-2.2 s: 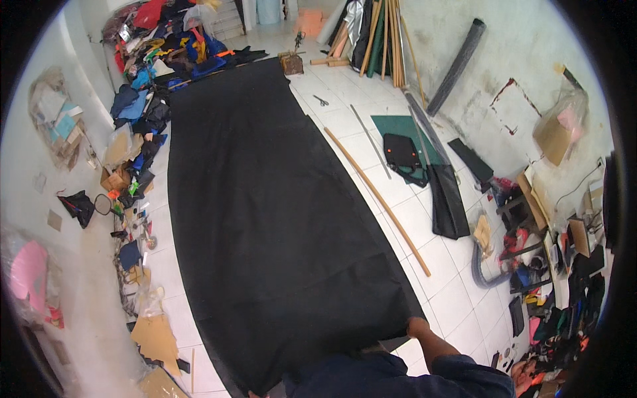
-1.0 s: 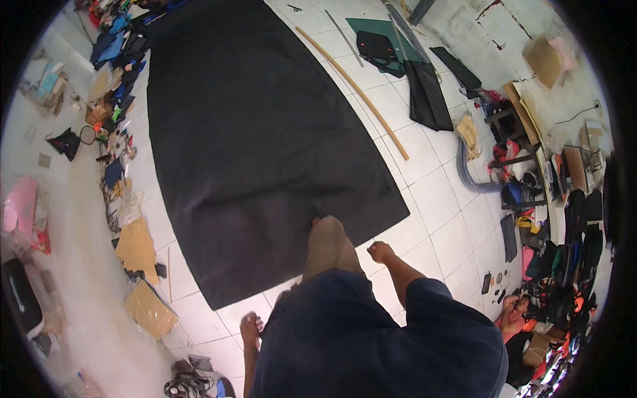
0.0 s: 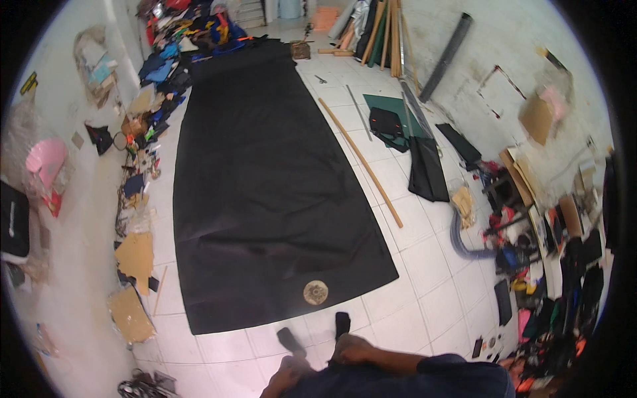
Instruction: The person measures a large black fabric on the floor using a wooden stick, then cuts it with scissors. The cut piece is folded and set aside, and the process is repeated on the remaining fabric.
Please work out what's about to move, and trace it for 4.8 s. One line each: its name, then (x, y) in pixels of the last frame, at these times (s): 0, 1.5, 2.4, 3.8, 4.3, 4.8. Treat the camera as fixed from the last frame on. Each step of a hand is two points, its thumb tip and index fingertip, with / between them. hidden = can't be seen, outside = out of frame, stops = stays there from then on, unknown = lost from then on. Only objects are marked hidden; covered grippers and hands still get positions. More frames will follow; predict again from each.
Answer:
large black fabric sheet: (264, 169) (273, 225) (258, 229) (270, 228) (262, 233) (279, 256)
round red cement-filled can weight: (316, 292) (316, 292) (316, 292) (308, 300) (306, 297) (315, 324)
left hand: (302, 376)/(299, 370) (233, 292)/(234, 298) (214, 293)/(205, 295) (230, 317)/(232, 320) (245, 307)/(251, 310) (243, 313)/(245, 314)
right hand: (343, 364)/(346, 362) (346, 256)/(346, 251) (350, 265)/(351, 259) (320, 297)/(325, 288) (307, 297)/(309, 289) (317, 328)/(316, 321)

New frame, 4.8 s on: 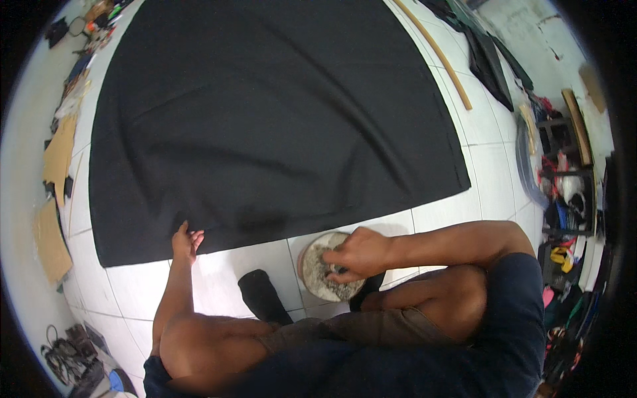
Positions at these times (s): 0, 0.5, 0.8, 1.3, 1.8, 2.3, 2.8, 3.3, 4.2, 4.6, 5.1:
large black fabric sheet: (264, 90) (275, 84) (286, 79) (285, 57) (291, 63) (291, 71) (291, 72) (297, 75) (269, 115) (238, 130) (214, 106)
left hand: (185, 221)/(190, 225) (167, 223)/(173, 226) (154, 227)/(161, 225) (111, 211)/(119, 208) (98, 235)/(102, 231) (150, 243)/(151, 243) (155, 249)/(148, 243) (158, 247)/(151, 241) (150, 254)/(150, 254) (145, 260)/(151, 267) (93, 226)/(89, 231)
right hand: (335, 277)/(334, 258) (381, 192)/(392, 201) (417, 183)/(418, 203) (451, 106)/(449, 108) (485, 111)/(480, 115) (446, 182)/(446, 191) (443, 184)/(443, 194) (444, 189)/(445, 199) (444, 172)/(452, 174) (376, 206)/(375, 185) (369, 215)/(373, 184)

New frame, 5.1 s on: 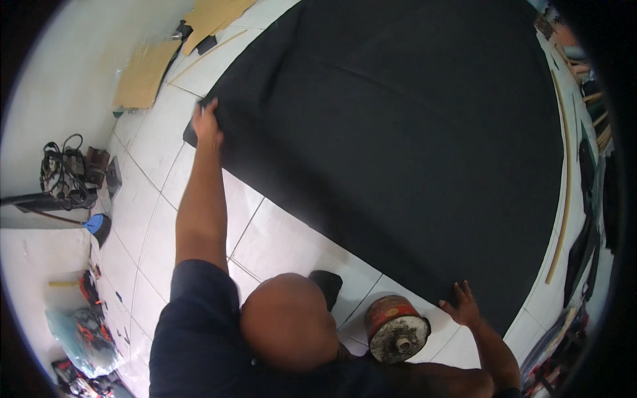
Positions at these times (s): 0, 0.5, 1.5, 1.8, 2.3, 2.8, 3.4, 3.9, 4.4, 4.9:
large black fabric sheet: (408, 109) (380, 110) (410, 88) (447, 105) (484, 23) stops
round red cement-filled can weight: (397, 330) (397, 330) (397, 330) (397, 330) (397, 330) (393, 333) (447, 298) (449, 269) (454, 266) (454, 266)
left hand: (220, 98)/(208, 98) (214, 136)/(208, 135) (217, 150)/(215, 157) (228, 146)/(210, 153) (322, 231)/(330, 206) (319, 228)/(326, 201) (322, 233)/(337, 200) (320, 244)/(329, 207) (497, 371)/(487, 348) (507, 341)/(485, 323)
right hand: (441, 306)/(460, 285) (439, 305)/(459, 286) (438, 308)/(459, 290) (438, 312)/(458, 292) (448, 310)/(459, 283) (388, 351)/(390, 330) (442, 321)/(454, 311) (445, 286)/(456, 269) outside outside

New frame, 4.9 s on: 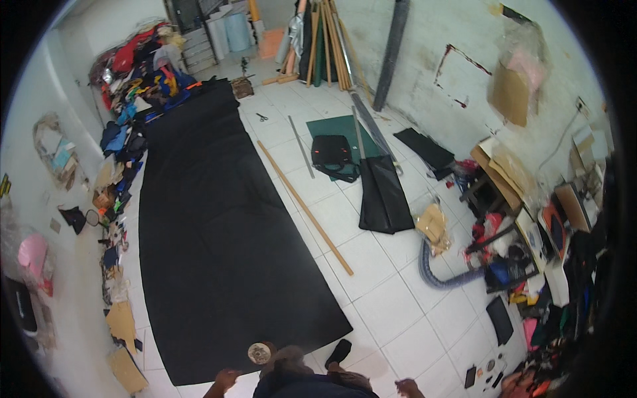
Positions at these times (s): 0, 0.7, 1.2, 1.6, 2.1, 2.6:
left hand: (237, 376)/(237, 375) (286, 255)/(280, 263) (277, 187)/(275, 192) (278, 178)/(280, 183) (246, 104)/(246, 109) (276, 90)/(279, 93)
right hand: (393, 382)/(396, 388) (417, 265)/(416, 270) (392, 185)/(393, 189) (334, 87)/(336, 90) (270, 95)/(269, 97) (269, 79)/(271, 80)

